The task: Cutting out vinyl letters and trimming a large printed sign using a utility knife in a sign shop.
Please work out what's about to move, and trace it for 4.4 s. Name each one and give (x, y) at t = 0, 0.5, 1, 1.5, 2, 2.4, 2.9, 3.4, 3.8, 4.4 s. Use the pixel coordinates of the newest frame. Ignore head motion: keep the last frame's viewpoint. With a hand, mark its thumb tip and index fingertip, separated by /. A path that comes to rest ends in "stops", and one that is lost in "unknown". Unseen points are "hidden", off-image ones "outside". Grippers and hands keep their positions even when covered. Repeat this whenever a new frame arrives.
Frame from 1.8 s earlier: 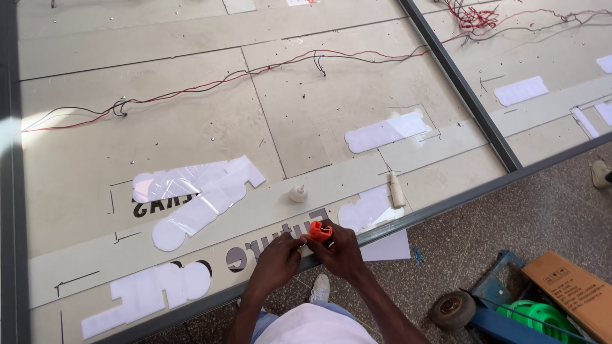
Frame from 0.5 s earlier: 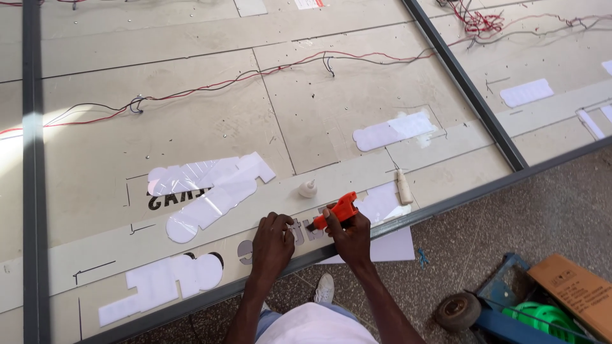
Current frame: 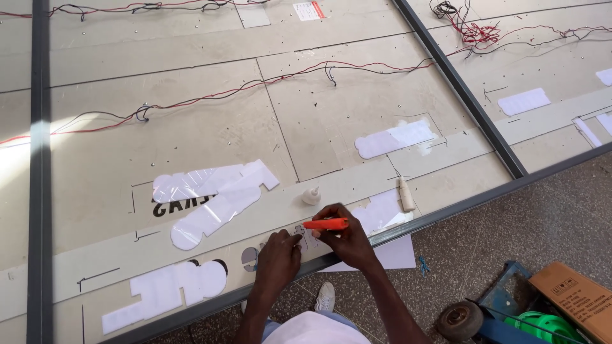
orange utility knife: (326, 225) (331, 227) (326, 222) (326, 227) (344, 229) (336, 234) (338, 219) (335, 230) (325, 224) (324, 227)
left hand: (296, 245)/(300, 236) (301, 249)/(303, 235) (301, 250)/(304, 234) (303, 249)/(306, 236) (299, 242)/(298, 223) (297, 240)/(298, 227) (301, 239)/(304, 240) (298, 240)/(298, 228) stops
right hand: (314, 230)/(317, 219) (314, 232)/(316, 221) (313, 231)/(310, 222) (307, 232)/(318, 226) (323, 228)/(333, 223) (316, 242)/(327, 228) (318, 226)/(328, 224) (319, 229)/(324, 230) (310, 223)/(315, 224) (307, 225)/(312, 225)

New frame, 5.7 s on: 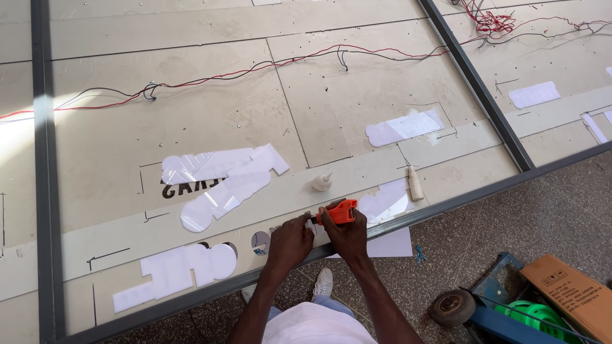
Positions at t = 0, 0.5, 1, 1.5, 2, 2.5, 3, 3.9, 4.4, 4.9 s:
orange utility knife: (337, 213) (337, 214) (343, 207) (330, 209) (328, 207) (331, 208) (330, 211) (324, 222) (337, 203) (337, 203)
left hand: (309, 228)/(309, 215) (308, 228)/(309, 215) (305, 224)/(307, 218) (298, 217)/(302, 216) (299, 212)/(299, 221) (299, 222)/(304, 222) (302, 225)/(307, 220) (306, 225)/(310, 219) (298, 216)/(299, 219) (297, 229)/(305, 224)
right hand: (321, 207)/(325, 208) (322, 209)/(326, 208) (325, 208)/(329, 205) (313, 212)/(322, 204) (314, 214)/(315, 207) (316, 217)/(317, 208) (316, 221)/(322, 210) (311, 221)/(314, 218) (322, 205)/(327, 212) (325, 207)/(328, 213)

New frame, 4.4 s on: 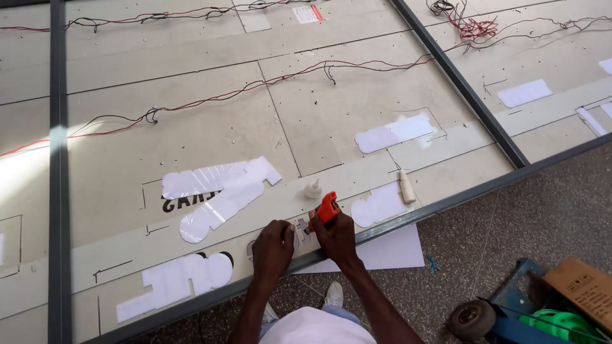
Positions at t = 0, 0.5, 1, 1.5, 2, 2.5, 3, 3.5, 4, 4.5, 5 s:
orange utility knife: (325, 210) (326, 210) (327, 222) (326, 230) (335, 227) (340, 229) (334, 231) (334, 221) (320, 216) (327, 222) (322, 221)
left hand: (289, 225)/(291, 229) (290, 238)/(297, 233) (282, 240)/(290, 227) (282, 240)/(290, 229) (282, 240)/(290, 229) (283, 240)/(291, 230) (283, 240)/(291, 230) (284, 239)/(292, 230) (291, 229)/(299, 222) stops
right hand: (310, 212)/(316, 219) (314, 214)/(318, 221) (316, 219)/(319, 225) (314, 227)/(316, 231) (326, 224)/(328, 228) (332, 225)/(330, 228) (323, 228)/(322, 231) (322, 218)/(324, 218) (309, 218)/(309, 212) (317, 220)/(321, 216) (309, 222)/(313, 217)

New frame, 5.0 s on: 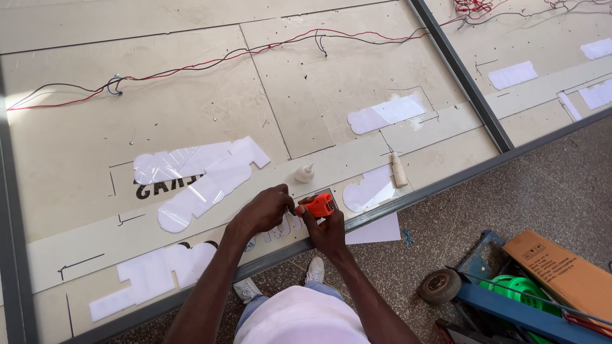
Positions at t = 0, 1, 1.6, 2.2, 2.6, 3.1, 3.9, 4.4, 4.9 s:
orange utility knife: (317, 205) (315, 210) (306, 206) (304, 200) (303, 204) (302, 200) (306, 198) (319, 191) (303, 216)
left hand: (284, 210)/(288, 214) (283, 210)/(290, 217) (282, 208)/(285, 207) (282, 207)/(286, 206) (282, 207)/(285, 206) (281, 206)/(284, 205) (274, 201)/(279, 198) (263, 217)/(264, 200) (235, 198)/(242, 191)
right hand: (303, 207)/(307, 202) (301, 211)/(305, 207) (295, 211)/(294, 201) (297, 210)/(295, 206) (298, 215)/(296, 212) (296, 209)/(293, 206) (298, 210)/(295, 206) (306, 205)/(304, 191) (287, 222)/(289, 214)

